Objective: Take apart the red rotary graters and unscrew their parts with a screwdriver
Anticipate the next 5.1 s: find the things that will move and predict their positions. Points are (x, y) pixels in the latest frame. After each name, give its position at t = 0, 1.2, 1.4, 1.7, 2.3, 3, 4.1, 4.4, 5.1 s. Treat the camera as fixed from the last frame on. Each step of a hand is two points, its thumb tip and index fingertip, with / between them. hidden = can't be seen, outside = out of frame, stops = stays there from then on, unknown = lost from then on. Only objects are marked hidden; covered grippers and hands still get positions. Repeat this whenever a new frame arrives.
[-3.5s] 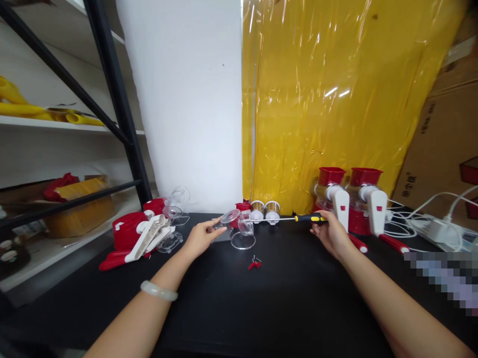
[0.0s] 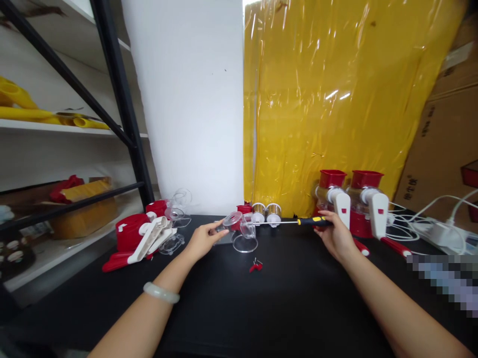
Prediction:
right hand: (322, 216)/(321, 214) (324, 223)/(324, 213) (324, 226)/(324, 212) (324, 230)/(325, 211) (320, 212)/(318, 216) (331, 207)/(325, 213) (328, 207)/(324, 208) (329, 207)/(319, 215) (327, 222)/(325, 212)

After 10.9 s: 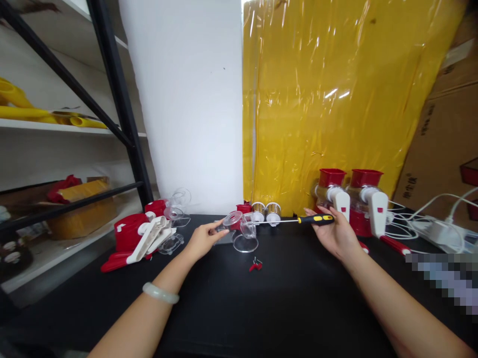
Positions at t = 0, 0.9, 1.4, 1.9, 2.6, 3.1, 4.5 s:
black and yellow screwdriver: (294, 220) (293, 218) (294, 217) (298, 220) (296, 226) (295, 228) (302, 211)
clear plastic grater housing: (238, 230) (235, 227) (229, 223) (225, 218) (242, 230) (244, 237) (222, 212)
left hand: (228, 231)/(224, 220) (226, 229)/(221, 212) (220, 219)/(214, 204) (219, 212)/(220, 196) (238, 215)/(246, 202) (245, 222)/(253, 211) (233, 222)/(226, 217)
right hand: (326, 209)/(323, 208) (319, 214)/(321, 216) (322, 214)/(324, 217) (327, 213)/(331, 215) (321, 213)/(325, 215) (319, 213)/(325, 216) (337, 208)/(339, 211)

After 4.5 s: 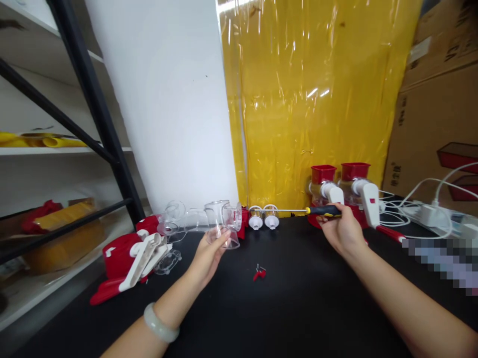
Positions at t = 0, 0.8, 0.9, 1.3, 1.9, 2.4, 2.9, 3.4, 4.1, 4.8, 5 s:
black and yellow screwdriver: (299, 211) (290, 212) (290, 212) (288, 212) (289, 212) (287, 212) (286, 211) (287, 210) (286, 211) (282, 216) (281, 217)
left hand: (230, 231)/(223, 227) (236, 237)/(227, 230) (236, 237)/(227, 229) (235, 236)/(225, 229) (235, 235)/(226, 229) (232, 234)/(224, 229) (231, 233)/(221, 228) (232, 234)/(222, 227) (230, 235)/(214, 221) stops
right hand: (332, 204)/(334, 206) (325, 206)/(325, 208) (325, 206)/(325, 208) (323, 206)/(325, 210) (324, 207)/(325, 209) (323, 206)/(321, 207) (320, 205)/(320, 206) (321, 203)/(321, 205) (323, 210)/(320, 205) (319, 212)/(312, 210) (324, 203)/(308, 219)

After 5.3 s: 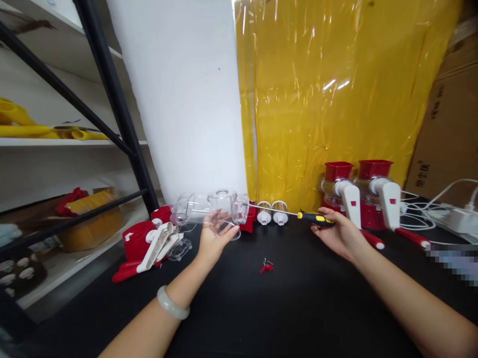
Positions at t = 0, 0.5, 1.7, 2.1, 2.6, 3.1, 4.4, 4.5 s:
black and yellow screwdriver: (291, 213) (294, 218) (283, 220) (283, 218) (278, 220) stops
clear plastic grater housing: (221, 210) (223, 211) (254, 164) (252, 160) (252, 159) (251, 160) (256, 160) (256, 160)
left hand: (238, 228)/(220, 213) (239, 229)/(221, 213) (253, 182)/(242, 159) (253, 182)/(242, 156) (249, 179)/(237, 151) (249, 178)/(235, 149) (253, 179)/(240, 154) (253, 179)/(240, 154)
right hand: (323, 216)/(323, 212) (316, 208)/(315, 220) (284, 252)/(291, 242) (284, 251)/(292, 242) (278, 251)/(283, 244) (279, 253)/(283, 243) (274, 239)/(271, 231) (274, 239)/(270, 231)

